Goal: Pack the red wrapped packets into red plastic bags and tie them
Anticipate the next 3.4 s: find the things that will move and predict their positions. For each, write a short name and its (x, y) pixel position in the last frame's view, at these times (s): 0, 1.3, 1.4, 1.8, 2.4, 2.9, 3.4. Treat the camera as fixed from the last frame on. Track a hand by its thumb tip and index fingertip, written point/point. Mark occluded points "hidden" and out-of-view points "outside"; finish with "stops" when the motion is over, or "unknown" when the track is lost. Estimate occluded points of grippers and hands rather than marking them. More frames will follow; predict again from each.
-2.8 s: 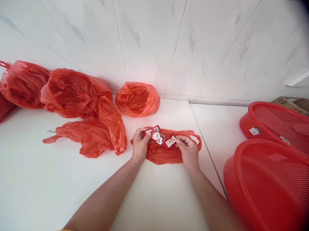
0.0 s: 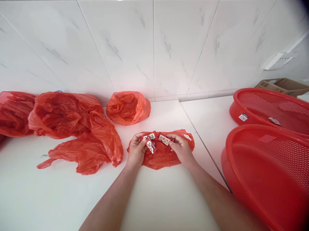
red packet with black-patterned white patch: (151, 146) (153, 145) (153, 145) (157, 146) (168, 144) (166, 147) (166, 148)
red packet with narrow white label: (151, 137) (149, 135) (149, 135) (152, 136) (150, 137) (150, 138) (158, 144)
left hand: (146, 138)/(145, 136) (145, 139)/(141, 138) (144, 139)/(141, 138) (148, 140)/(145, 140) (144, 139)/(143, 138) (145, 139)/(143, 138) (152, 142)/(151, 141)
right hand: (168, 142)/(166, 137) (172, 141)/(168, 138) (172, 141)/(168, 139) (163, 148)/(163, 148) (174, 139)/(175, 139) (171, 141)/(172, 141) (167, 144)/(166, 139)

